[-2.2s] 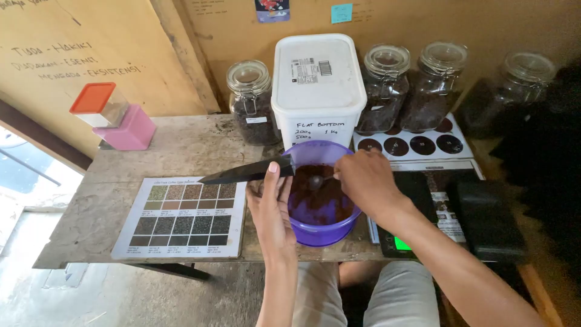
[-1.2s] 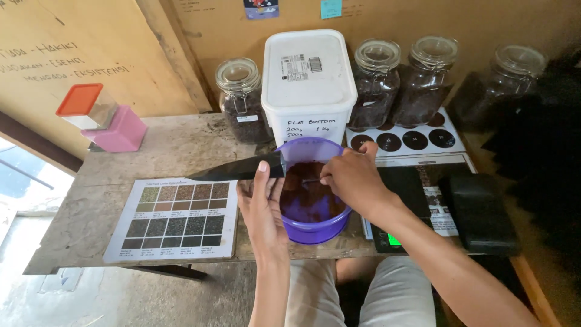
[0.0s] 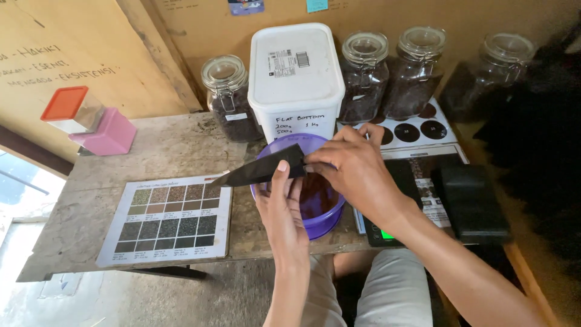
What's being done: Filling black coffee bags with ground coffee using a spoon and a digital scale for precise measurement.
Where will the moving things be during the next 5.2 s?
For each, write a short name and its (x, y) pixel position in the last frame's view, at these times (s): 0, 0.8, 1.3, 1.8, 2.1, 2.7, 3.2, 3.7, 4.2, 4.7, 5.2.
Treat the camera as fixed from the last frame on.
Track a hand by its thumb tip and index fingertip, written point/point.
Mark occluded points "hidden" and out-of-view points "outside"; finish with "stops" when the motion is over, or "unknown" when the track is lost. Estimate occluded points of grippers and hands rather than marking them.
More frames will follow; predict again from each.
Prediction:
black coffee pouch: (261, 169) (233, 174) (234, 173) (221, 176) (228, 176) (261, 174) (225, 185) stops
metal spoon: (308, 167) (305, 176) (304, 180) (316, 175) (320, 167) (304, 168) (326, 164) (297, 198) (314, 174) (298, 185) (303, 186)
left hand: (289, 158)/(263, 160) (259, 160)/(229, 176) (252, 165)/(238, 176) (247, 173)/(221, 188) (256, 171)/(227, 184) (279, 171)/(275, 164) (244, 175)/(232, 179) (241, 172)/(227, 179) (241, 170)/(224, 189) (239, 178)/(225, 193) (241, 179)/(224, 186)
right hand: (309, 164)/(306, 164) (334, 166)/(334, 168) (306, 182)/(317, 179) (330, 176)/(335, 176) (344, 169)/(345, 169) (306, 161)/(306, 166) (341, 163)/(341, 162) (301, 194)/(306, 190) (325, 174)/(331, 172) (306, 185)/(307, 183) (318, 185)/(313, 183)

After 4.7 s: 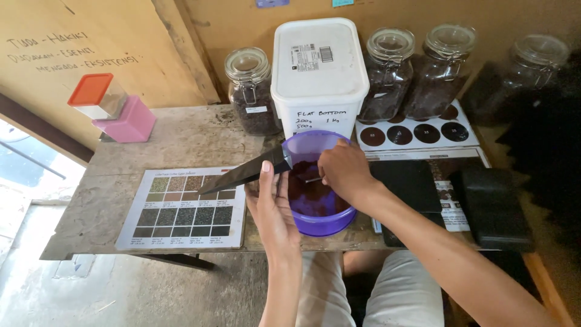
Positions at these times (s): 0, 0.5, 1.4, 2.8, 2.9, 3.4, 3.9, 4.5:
black coffee pouch: (245, 173) (246, 169) (280, 167) (328, 155) (323, 155) (316, 157) (320, 145) (319, 135)
metal spoon: (316, 179) (324, 179) (334, 162) (357, 181) stops
left hand: (265, 166)/(246, 182) (266, 167)/(246, 174) (313, 157)/(285, 155) (317, 174)/(328, 182) (305, 167)/(287, 152) (298, 157)/(292, 157) (301, 159)/(291, 148) (300, 167)/(296, 165)
right hand: (324, 180)/(325, 177) (338, 179)/(333, 177) (331, 162)/(328, 160) (359, 138)/(360, 134) (357, 138)/(356, 135) (352, 138)/(351, 130) (350, 152)/(349, 147) (351, 161)/(349, 155)

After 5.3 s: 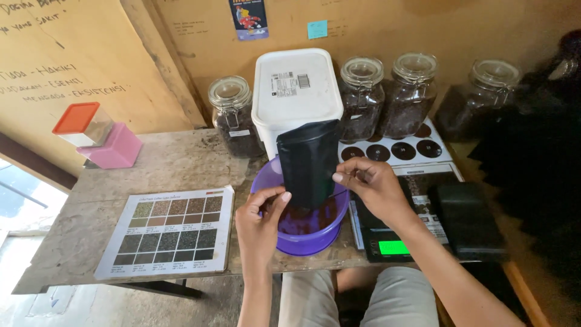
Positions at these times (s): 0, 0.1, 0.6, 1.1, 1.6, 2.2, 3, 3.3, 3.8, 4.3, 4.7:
black coffee pouch: (309, 163) (307, 163) (302, 163) (300, 169) (299, 172) (386, 160) (398, 186) stops
left hand: (291, 195)/(289, 191) (290, 195)/(288, 192) (284, 192)/(281, 191) (274, 191)/(271, 189) (277, 190)/(273, 190) (353, 167)/(350, 163) (375, 184)/(374, 184) (376, 180)/(371, 184) (376, 193)/(370, 176) (349, 211)/(344, 196) (353, 213)/(344, 196)
right hand: (335, 177)/(333, 171) (335, 176)/(331, 171) (328, 176)/(325, 172) (324, 167)/(323, 162) (326, 168)/(324, 163) (414, 160)/(417, 157) (424, 182)/(422, 178) (423, 185)/(421, 181) (430, 199)/(430, 184) (431, 232)/(431, 216) (430, 212)/(433, 194)

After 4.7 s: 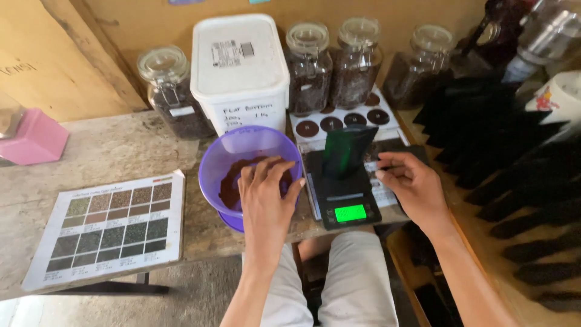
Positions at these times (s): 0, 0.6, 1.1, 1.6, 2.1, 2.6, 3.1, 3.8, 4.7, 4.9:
black coffee pouch: (348, 153) (349, 152) (350, 192) (343, 202) (348, 212) (349, 223) (356, 228) (358, 209) (379, 197) (405, 180)
left hand: (304, 182)/(294, 166) (333, 147)/(329, 143) (344, 180)/(332, 175) (327, 191)/(323, 192) (341, 207)/(335, 200) (339, 214)/(335, 215) (351, 222)/(344, 222) (346, 202)/(348, 204) (377, 187)/(372, 190) (393, 175)/(395, 182)
right hand: (377, 175)/(380, 157) (378, 138)/(378, 129) (381, 175)/(382, 168) (381, 180)/(377, 181) (377, 195)/(376, 193) (362, 213)/(365, 209) (356, 223)/(359, 216) (385, 191)/(386, 190) (409, 179)/(408, 174) (378, 214)/(423, 167)

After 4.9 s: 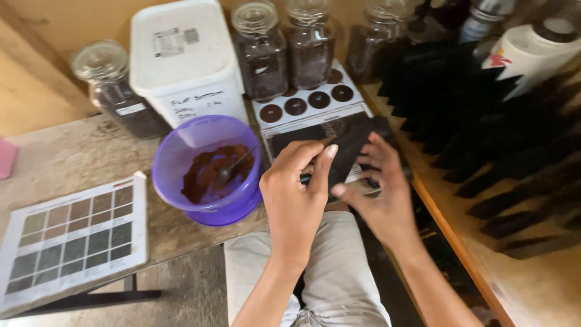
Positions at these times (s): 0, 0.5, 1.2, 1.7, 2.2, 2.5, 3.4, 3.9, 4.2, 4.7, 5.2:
black coffee pouch: (350, 151) (437, 165) outside outside outside outside outside outside outside outside outside
left hand: (329, 146)/(332, 152) (432, 179)/(426, 162) outside outside outside outside outside outside outside (421, 182)/(421, 163) (367, 178)/(386, 155)
right hand: (332, 189)/(371, 136) (388, 197)/(441, 159) outside outside outside outside outside outside outside outside outside

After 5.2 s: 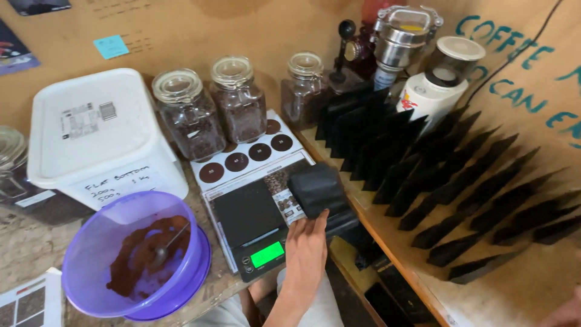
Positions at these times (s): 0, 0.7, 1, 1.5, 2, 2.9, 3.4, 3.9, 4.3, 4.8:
black coffee pouch: (318, 190) (318, 191) (302, 191) (269, 198) (267, 205) (263, 210) (263, 208) (264, 206) (264, 204) (243, 216)
left hand: (312, 235)/(325, 210) (317, 231)/(308, 212) (300, 242)/(287, 220) (256, 252)/(248, 229) (260, 257)/(254, 240) (249, 254)/(233, 224) (237, 253)/(235, 229) (244, 243)/(232, 223) (211, 249)/(231, 212) (241, 261)/(238, 219)
right hand: (565, 289)/(577, 253) (322, 222)/(318, 206) (307, 229)/(302, 219) (274, 242)/(272, 221) (275, 245)/(274, 228) (260, 254)/(248, 243) (252, 249)/(244, 240) (254, 239)/(247, 230) (266, 237)/(253, 235) (252, 249)/(252, 249)

